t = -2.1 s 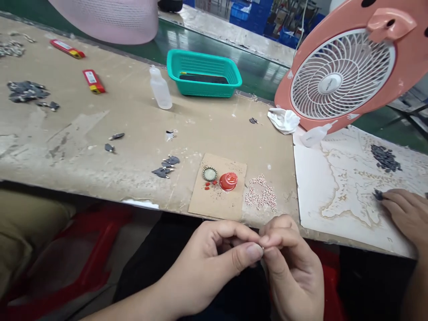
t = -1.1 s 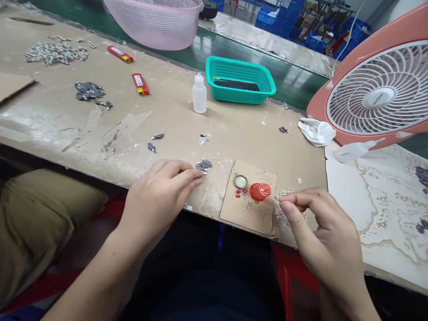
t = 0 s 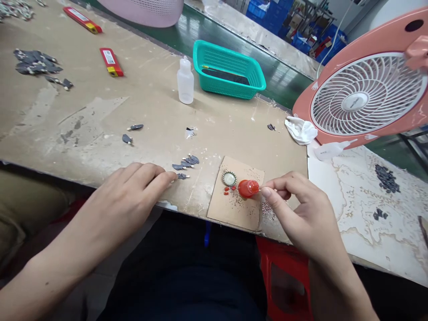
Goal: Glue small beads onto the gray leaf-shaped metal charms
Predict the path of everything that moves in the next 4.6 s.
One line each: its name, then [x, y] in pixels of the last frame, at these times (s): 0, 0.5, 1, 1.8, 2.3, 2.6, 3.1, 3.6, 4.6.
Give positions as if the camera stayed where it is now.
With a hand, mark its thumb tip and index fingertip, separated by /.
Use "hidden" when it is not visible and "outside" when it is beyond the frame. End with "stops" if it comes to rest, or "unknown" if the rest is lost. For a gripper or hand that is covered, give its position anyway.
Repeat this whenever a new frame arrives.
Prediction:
small pale pink bead: [261, 188] [284, 205] [291, 208] [267, 253] [261, 247] [258, 245] [258, 248] [258, 250] [257, 253]
left hand: [154, 186]/[170, 182] [139, 188]/[167, 184] unknown
right hand: [265, 189]/[263, 196] [287, 202]/[284, 205] [298, 207]/[292, 209] [272, 254]/[271, 258] [266, 249]/[265, 250] [264, 247]/[262, 250] [262, 246]/[258, 248] [263, 250]/[263, 253] [261, 255]/[260, 254]

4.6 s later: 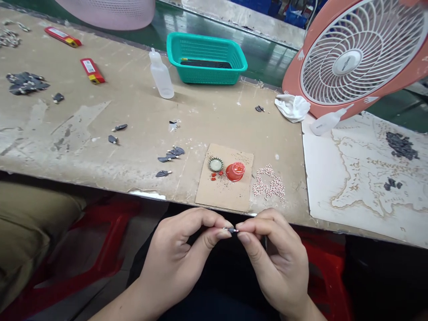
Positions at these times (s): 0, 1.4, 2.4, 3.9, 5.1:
gray leaf-shaped charm: [231, 230] [116, 135] stops
gray leaf-shaped charm: [163, 174] [163, 174] [163, 174] hidden [210, 207]
small pale pink bead: hidden [270, 196] [250, 227] [238, 169] [248, 195]
left hand: [224, 226]/[229, 233] [187, 186]/[190, 166] [251, 219]/[254, 244] [156, 176]/[161, 178] [212, 206]/[210, 205]
right hand: [242, 233]/[238, 231] [273, 201]/[270, 205] [258, 231]/[250, 222] [243, 170]/[242, 174] [250, 194]/[248, 199]

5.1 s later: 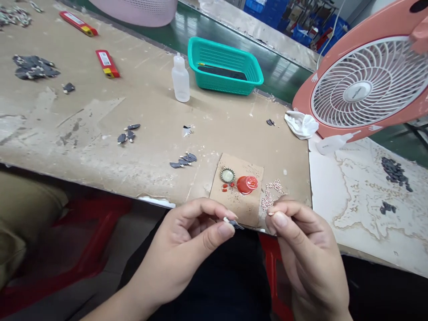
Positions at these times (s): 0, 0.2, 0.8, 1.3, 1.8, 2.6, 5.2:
gray leaf-shaped charm: [234, 224] [247, 232] [252, 238] [251, 236] [250, 239] [245, 237] [115, 153]
small pale pink bead: [270, 213] [266, 232] [259, 239] [258, 237] [258, 240] [253, 242] hidden
left hand: [235, 223]/[235, 222] [247, 232]/[248, 229] [255, 239]/[259, 238] [254, 238]/[256, 236] [254, 239]/[257, 238] [254, 241]/[252, 239] [261, 246]/[256, 253]
right hand: [274, 213]/[269, 217] [270, 233]/[268, 234] [261, 242]/[261, 240] [262, 239]/[260, 240] [263, 243]/[261, 246] [256, 244]/[252, 242] [262, 255]/[259, 250]

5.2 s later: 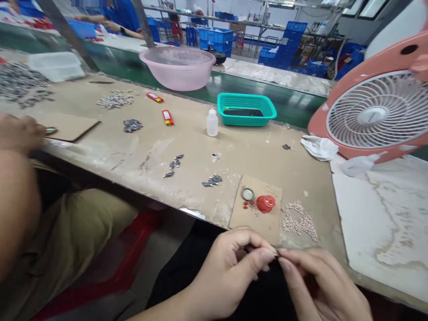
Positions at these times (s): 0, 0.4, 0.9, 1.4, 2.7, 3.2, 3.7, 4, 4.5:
gray leaf-shaped charm: [207, 185] [207, 185] [208, 183] hidden [270, 254] [273, 261] [274, 260] [272, 259] [269, 253]
small pale pink bead: [277, 256] [271, 250] [289, 219] [275, 199] [282, 257] [277, 260] [275, 260] [273, 259] [273, 256]
left hand: [278, 251]/[276, 262] [273, 247]/[271, 260] [212, 185]/[210, 186] [205, 180]/[204, 182] [274, 259]/[271, 250] [277, 268]/[274, 258] [277, 267]/[275, 262] [274, 262]/[279, 266] [271, 255]/[268, 257]
right hand: [283, 264]/[278, 258] [279, 257]/[272, 252] [292, 222]/[290, 228] [279, 201]/[278, 208] [288, 257]/[286, 263] [282, 260]/[279, 268] [280, 260]/[276, 269] [277, 261]/[272, 268] [278, 258]/[273, 259]

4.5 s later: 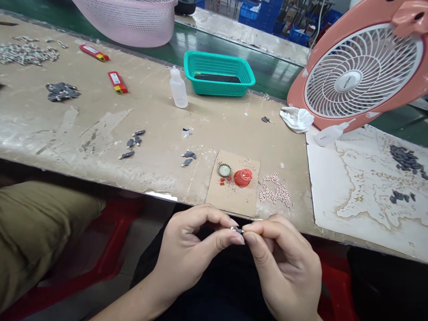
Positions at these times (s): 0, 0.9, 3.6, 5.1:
gray leaf-shaped charm: [238, 231] [239, 256] [136, 146] [136, 146]
small pale pink bead: [243, 232] [244, 254] hidden hidden
small pale pink bead: hidden hidden [246, 235] [248, 176]
left hand: [242, 231]/[238, 234] [246, 258]/[247, 259] [249, 233]/[249, 250] [174, 168]/[182, 167]
right hand: [248, 233]/[244, 235] [252, 251]/[247, 254] [252, 242]/[248, 240] [254, 177]/[251, 180]

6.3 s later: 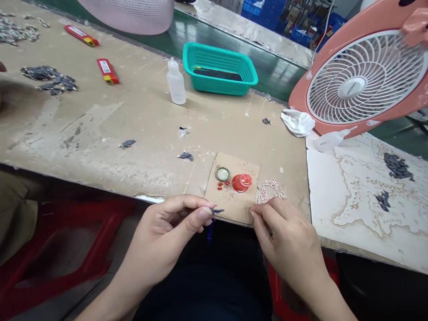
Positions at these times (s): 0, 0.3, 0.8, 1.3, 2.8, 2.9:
gray leaf-shaped charm: [216, 211] [225, 219] [231, 231] [232, 231] [235, 240] [234, 242]
small pale pink bead: [251, 210] [264, 223] [235, 231] [235, 230] [239, 241] [238, 242]
left hand: [210, 210]/[215, 209] [222, 216]/[224, 216] [231, 228]/[235, 229] [230, 230]/[233, 228] [231, 237]/[231, 245] [228, 238]/[230, 249]
right hand: [257, 212]/[254, 217] [267, 225]/[264, 226] [242, 235]/[238, 231] [243, 235]/[238, 233] [246, 242]/[241, 246] [245, 243]/[238, 249]

